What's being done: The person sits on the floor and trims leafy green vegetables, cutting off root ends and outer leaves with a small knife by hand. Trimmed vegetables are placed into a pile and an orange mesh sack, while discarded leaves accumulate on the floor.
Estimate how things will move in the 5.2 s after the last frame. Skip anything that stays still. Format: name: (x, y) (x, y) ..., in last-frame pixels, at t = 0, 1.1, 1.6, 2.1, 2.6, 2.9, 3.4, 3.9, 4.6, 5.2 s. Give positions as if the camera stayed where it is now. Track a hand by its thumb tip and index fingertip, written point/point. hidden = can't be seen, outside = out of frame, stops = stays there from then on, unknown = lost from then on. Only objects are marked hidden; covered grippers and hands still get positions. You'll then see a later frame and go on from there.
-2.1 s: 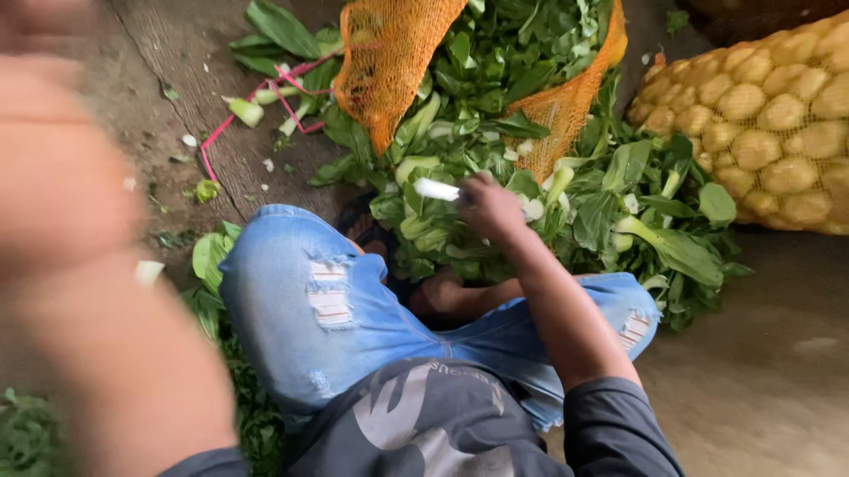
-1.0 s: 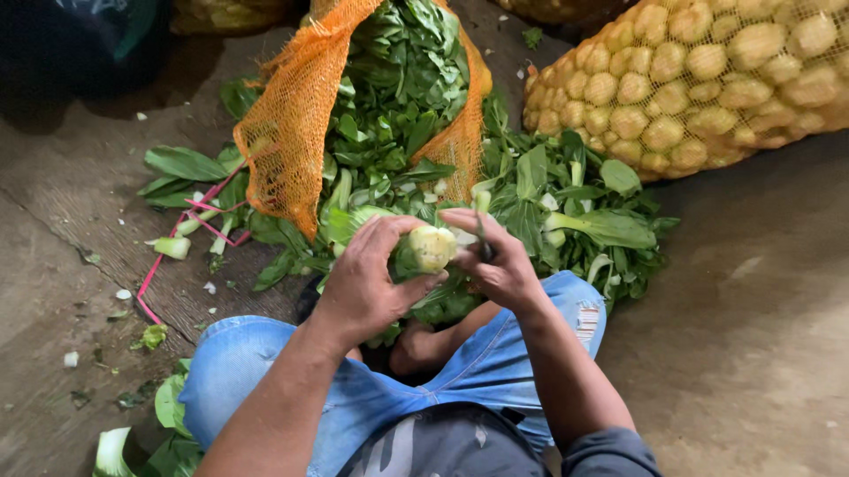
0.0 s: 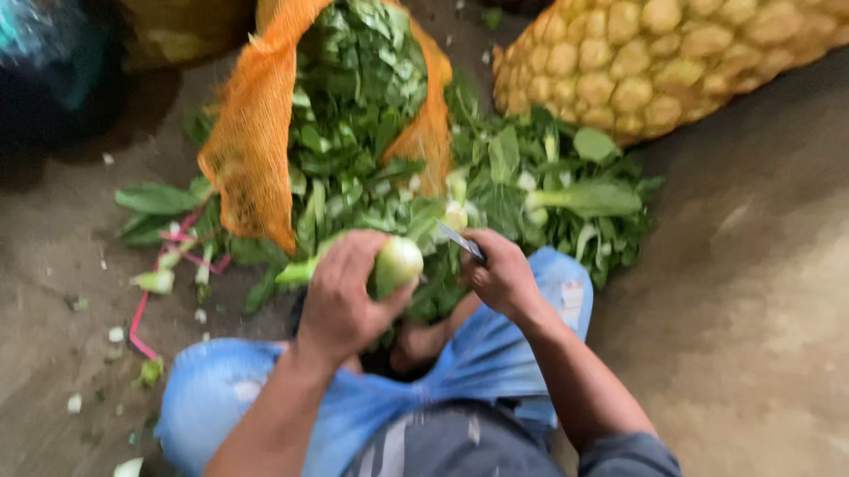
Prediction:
small knife: (462, 242) (528, 229) (369, 211) (366, 251) (357, 303) (364, 303) (448, 220) (534, 115) (417, 252) (473, 210)
small bok choy head: (385, 265) (464, 278) (89, 347) hidden hidden hidden hidden hidden hidden hidden
leafy bok choy head: hidden hidden hidden hidden (351, 271) (351, 271) (394, 270) (416, 248) (403, 252) (418, 252)
left hand: (418, 283)/(395, 243) (455, 225)/(452, 198) outside/(36, 307) outside unknown
right hand: (458, 260)/(449, 234) (474, 259)/(471, 226) (355, 231)/(348, 216) (368, 269)/(375, 253) (372, 293)/(358, 282) (379, 288)/(373, 286) (429, 242)/(426, 233) (486, 162)/(487, 146) (441, 257)/(432, 230) (478, 227)/(472, 218)

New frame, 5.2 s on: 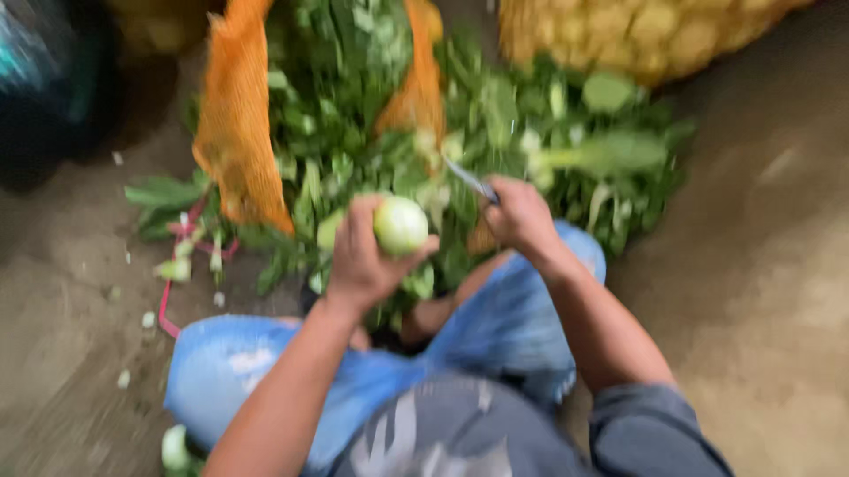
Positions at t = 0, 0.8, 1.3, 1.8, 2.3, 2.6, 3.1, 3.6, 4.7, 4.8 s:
small knife: (472, 182) (481, 208) (462, 214) (459, 225) (476, 234) (451, 255) (468, 233) (447, 244) (471, 244) (484, 242)
leafy bok choy head: (399, 238) (393, 257) (436, 238) (409, 224) (407, 266) (409, 274) (403, 266) (414, 254) (436, 246) (438, 243)
left hand: (438, 248)/(387, 204) (405, 231)/(396, 197) (422, 147)/(417, 133) (420, 217)/(423, 187) (420, 264)/(431, 241) (430, 266)/(440, 249) (423, 257)/(431, 238) (424, 257)/(431, 223) (431, 248)/(431, 222) (433, 239)/(433, 215)
right hand: (479, 200)/(472, 190) (446, 221)/(451, 165) (434, 232)/(438, 213) (425, 235)/(433, 197) (451, 259)/(432, 220) (469, 269)/(433, 225) (491, 236)/(468, 189) (465, 247)/(450, 219) (450, 263)/(436, 203) (460, 263)/(444, 205)

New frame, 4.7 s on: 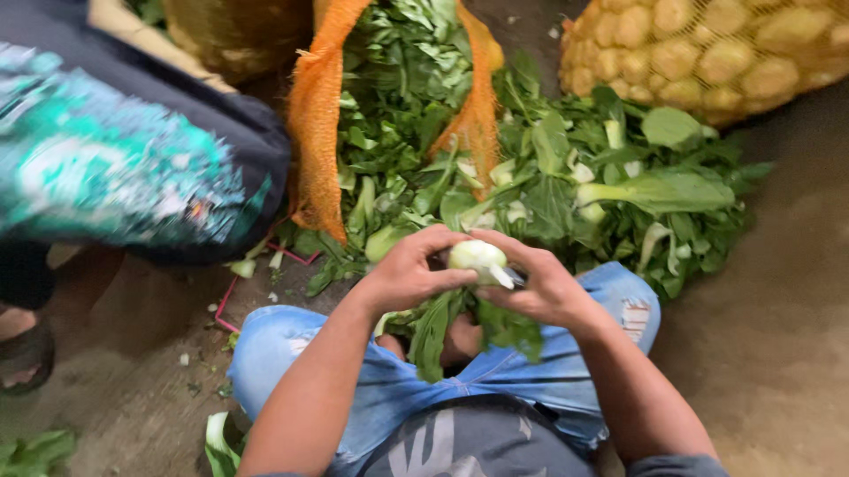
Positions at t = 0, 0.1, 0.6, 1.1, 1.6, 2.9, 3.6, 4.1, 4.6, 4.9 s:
small knife: (509, 277) (522, 277) (508, 264) (486, 263) (494, 257) (468, 241) (460, 231) (521, 221) (368, 282) (372, 266)
leafy bok choy head: (472, 276) (475, 272) (478, 260) (455, 253) (466, 266) (281, 382) hidden hidden hidden hidden
thick bok choy head: (386, 244) (386, 244) (386, 244) (386, 244) (386, 244) (386, 244) (386, 244) (386, 244) (386, 244) (399, 261)
left hand: (468, 277)/(470, 250) (470, 268)/(473, 243) (481, 266)/(476, 217) (471, 263)/(450, 225) (490, 277)/(466, 239) (244, 358)/(254, 354) unknown
right hand: (486, 294)/(477, 232) (496, 295)/(484, 235) (474, 275)/(481, 221) (496, 277)/(491, 245) (497, 268)/(493, 243) (444, 250)/(444, 229) (445, 235)/(450, 216) (517, 228)/(531, 247) (397, 280)/(376, 256) (401, 273)/(383, 247)

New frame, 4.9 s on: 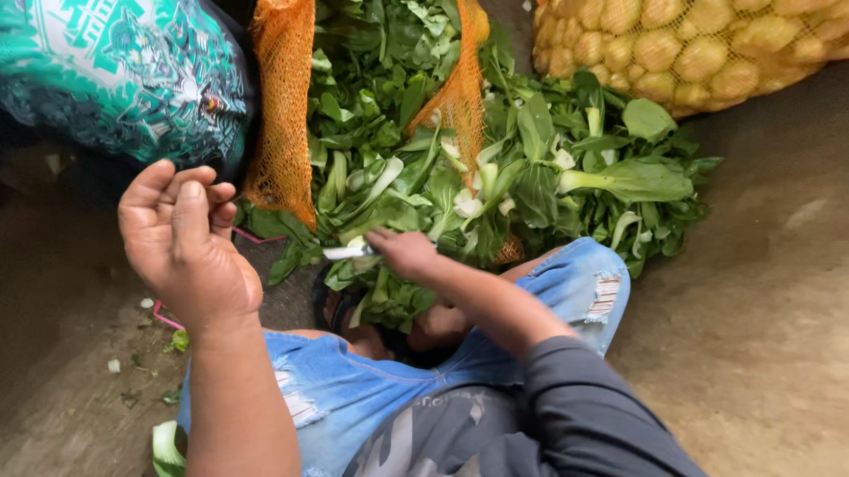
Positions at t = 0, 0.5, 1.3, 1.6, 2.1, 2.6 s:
small knife: (350, 250) (476, 208) (428, 258) (450, 257) (492, 239) (494, 254)
thick bok choy head: (382, 245) (447, 252) (423, 244) (439, 254) (428, 238) (453, 262)
left hand: (192, 184)/(167, 165) (449, 296)/(429, 198) (442, 254)/(401, 205) (455, 266)/(422, 218) (461, 253)/(419, 198) (458, 280)/(454, 220)
right hand: (383, 258)/(362, 230) (468, 285)/(437, 240) (459, 261)/(450, 227) (475, 262)/(466, 236) (478, 261)/(482, 223) (462, 280)/(464, 208)

